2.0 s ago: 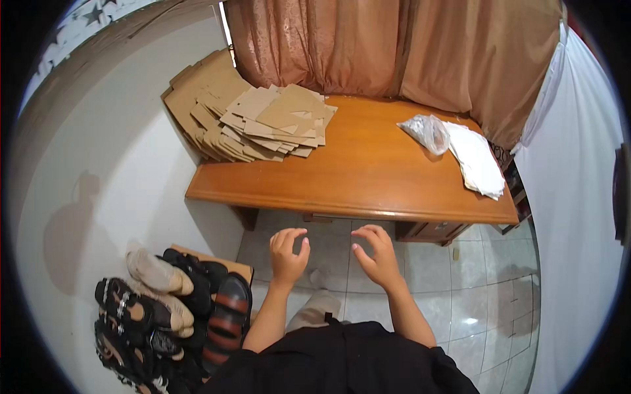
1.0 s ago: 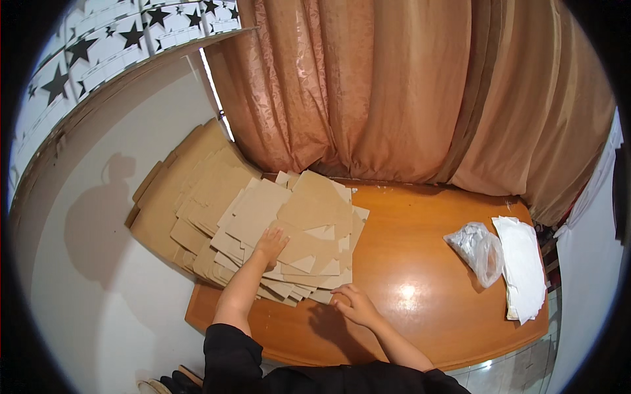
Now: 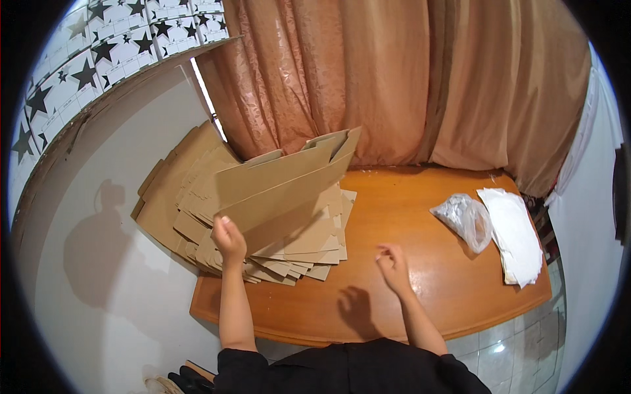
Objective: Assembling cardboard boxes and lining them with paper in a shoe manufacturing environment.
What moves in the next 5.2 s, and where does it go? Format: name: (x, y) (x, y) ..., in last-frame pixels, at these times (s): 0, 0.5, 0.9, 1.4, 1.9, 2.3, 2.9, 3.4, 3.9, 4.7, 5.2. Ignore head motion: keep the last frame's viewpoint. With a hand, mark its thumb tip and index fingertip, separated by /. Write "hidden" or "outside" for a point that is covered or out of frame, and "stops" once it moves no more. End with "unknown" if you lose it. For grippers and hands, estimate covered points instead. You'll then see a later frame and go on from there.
brown cardboard shoe box: (284, 192) (350, 266) (391, 286) (443, 269) (434, 280) (436, 281) (465, 271) (457, 271) (464, 269) (445, 268) (446, 273)
left hand: (230, 217)/(231, 219) (257, 275)/(262, 263) (294, 268)/(311, 258) (379, 241)/(388, 241) (372, 275)/(376, 275) (374, 271)/(376, 270) (454, 302)/(451, 294) (442, 269)/(445, 249) (436, 260)/(437, 247) (405, 269)/(387, 252) (406, 265)/(390, 251)
right hand: (378, 257)/(379, 247) (445, 255)/(438, 244) (426, 296)/(433, 279) (480, 250)/(472, 244) (470, 262)/(456, 265) (467, 263)/(461, 263) (479, 271)/(483, 252) (480, 269)/(485, 250) (466, 272)/(465, 262) (468, 262)/(465, 254) (473, 261)/(470, 254)

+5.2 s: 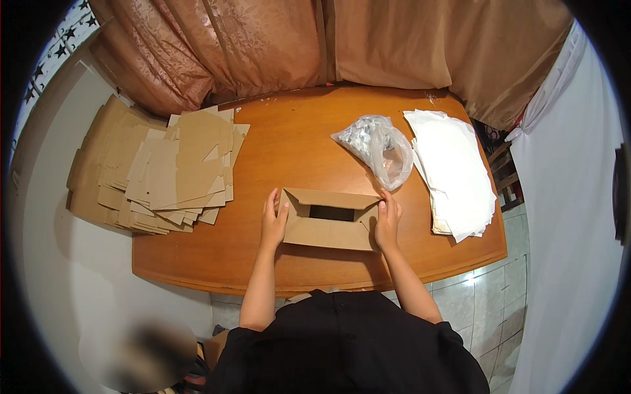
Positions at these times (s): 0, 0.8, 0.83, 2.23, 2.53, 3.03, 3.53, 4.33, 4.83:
brown cardboard shoe box: (330, 220) (327, 214) (324, 210) stops
white tissue paper sheet: (453, 172) (453, 172) (453, 172) (453, 172) (453, 172) (453, 172) (453, 172) (454, 170) (466, 168)
left hand: (291, 205)/(276, 189) (275, 196)/(280, 201) (266, 193)/(277, 196) (319, 254)/(321, 233) (333, 256)/(328, 228) (345, 225)/(348, 209) (438, 232)/(437, 220) (447, 218)/(442, 205) (455, 203)/(461, 194)
right hand: (378, 204)/(378, 194) (398, 188)/(378, 198) (404, 183)/(380, 193) (342, 252)/(346, 233) (330, 260)/(339, 229) (388, 204)/(384, 194) (450, 212)/(454, 205) (446, 209)/(449, 205) (466, 212)/(468, 207)

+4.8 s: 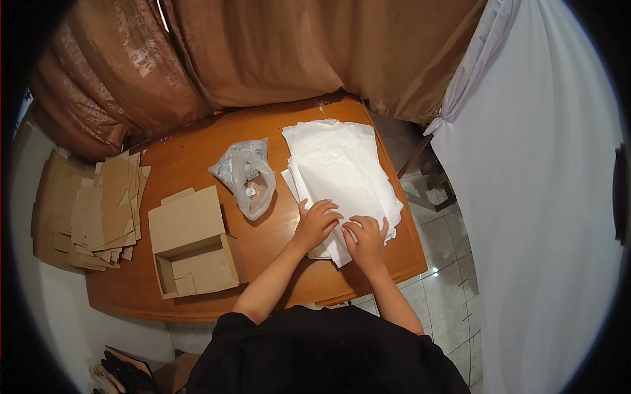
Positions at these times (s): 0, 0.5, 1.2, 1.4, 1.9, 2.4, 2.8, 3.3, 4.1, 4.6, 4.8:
white tissue paper sheet: (341, 182) (218, 237) (189, 256) (200, 250) (191, 262) (208, 270) (197, 267) (192, 269) (192, 269) (199, 273) (207, 275)
left hand: (334, 223)/(339, 212) (161, 268)/(163, 262) (146, 220)/(151, 222) (164, 220)/(165, 222) (182, 241)/(179, 225) (221, 284)/(235, 274) (206, 288)/(214, 280) (190, 292)/(191, 288) (182, 255)/(169, 233) (190, 284)/(190, 283) (198, 289)/(198, 286)
right hand: (344, 233)/(347, 227) (287, 269)/(293, 228) (229, 272)/(241, 270) (238, 271)/(249, 270) (239, 277)/(254, 265) (235, 300)/(243, 291) (232, 294)/(236, 284) (219, 284)/(221, 279) (229, 261)/(223, 244) (233, 271)/(218, 258) (243, 277)/(229, 269)

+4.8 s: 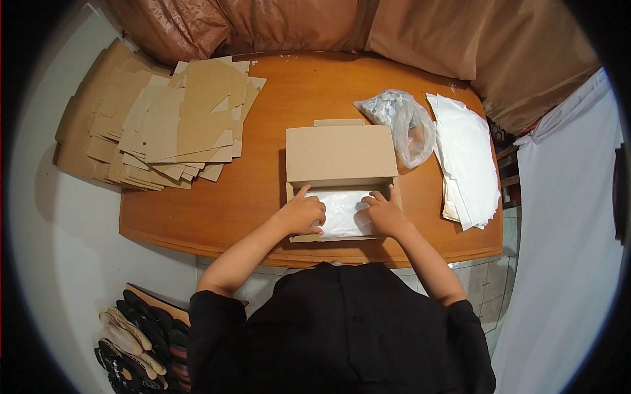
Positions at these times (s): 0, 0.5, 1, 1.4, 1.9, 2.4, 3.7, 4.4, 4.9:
brown cardboard shoe box: (342, 182) (342, 182) (342, 182) (342, 182) (341, 183) (346, 203) (340, 197) (295, 253) outside
small silica gel packet: hidden hidden hidden (402, 159) (343, 217) (343, 217) hidden hidden hidden
left hand: (318, 229)/(319, 225) (327, 226)/(318, 216) (334, 247)/(321, 218) (327, 247)/(322, 225) (316, 247)/(315, 226) (316, 238)/(313, 224) (300, 209)/(282, 191) (294, 293)/(280, 274) outside
right hand: (376, 222)/(360, 211) (411, 141)/(406, 134) (407, 142)/(405, 138) (406, 167)/(408, 167) (383, 163)/(409, 144) (398, 178)/(420, 159) (384, 196)/(397, 184) (338, 285)/(336, 254) outside

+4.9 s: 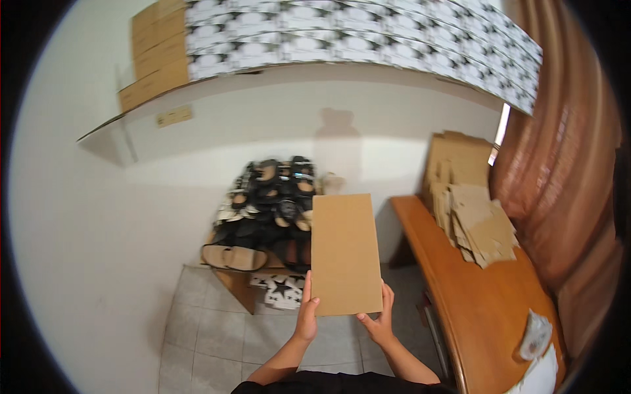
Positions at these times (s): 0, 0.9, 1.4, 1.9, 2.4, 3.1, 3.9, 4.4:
brown cardboard shoe box: (346, 254) (88, 128) (101, 87) (124, 74) (125, 75) (116, 87) hidden hidden
left hand: (315, 299)/(308, 274) (80, 146)/(77, 130) (92, 85)/(90, 79) (114, 73)/(118, 67) (121, 80)/(118, 67) (139, 223)/(139, 219) (285, 278)/(290, 274) (398, 243)/(402, 237)
right hand: (354, 315)/(379, 282) (96, 150)/(109, 114) (107, 91)/(115, 63) (128, 82)/(125, 67) (126, 85)/(133, 70) (185, 220)/(191, 207) (329, 346)/(343, 343) (432, 295)/(441, 289)

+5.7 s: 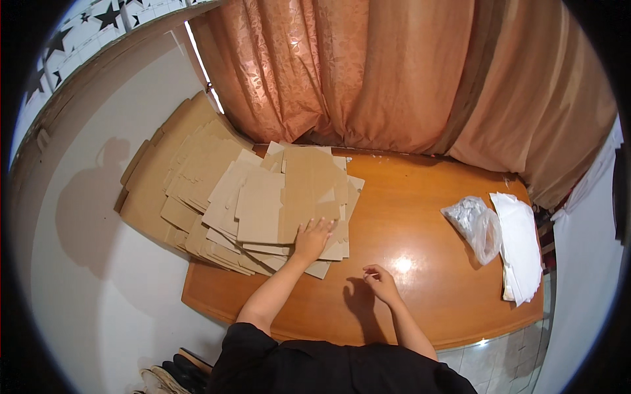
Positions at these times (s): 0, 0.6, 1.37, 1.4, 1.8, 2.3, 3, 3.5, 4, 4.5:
brown cardboard shoe box: (290, 197) (292, 206) (435, 271) (442, 270) (443, 289) (434, 274) (429, 286) (417, 274) (440, 282) (445, 277)
left hand: (331, 235)/(332, 221) (205, 237)/(225, 227) (366, 284)/(384, 282) (370, 284)/(387, 280) (377, 263)/(385, 260) (375, 269)/(382, 267) (387, 252)/(392, 251) (361, 251)/(363, 247) (418, 303)/(417, 283) (415, 275)/(409, 254)
right hand: (366, 276)/(365, 270) (403, 283)/(402, 275) (473, 273)/(460, 267) (474, 274)/(462, 268) (484, 271)/(476, 264) (473, 277)/(471, 265) (472, 258)/(466, 254) (455, 257)/(448, 264) (484, 257)/(481, 250) (483, 271)/(490, 252)

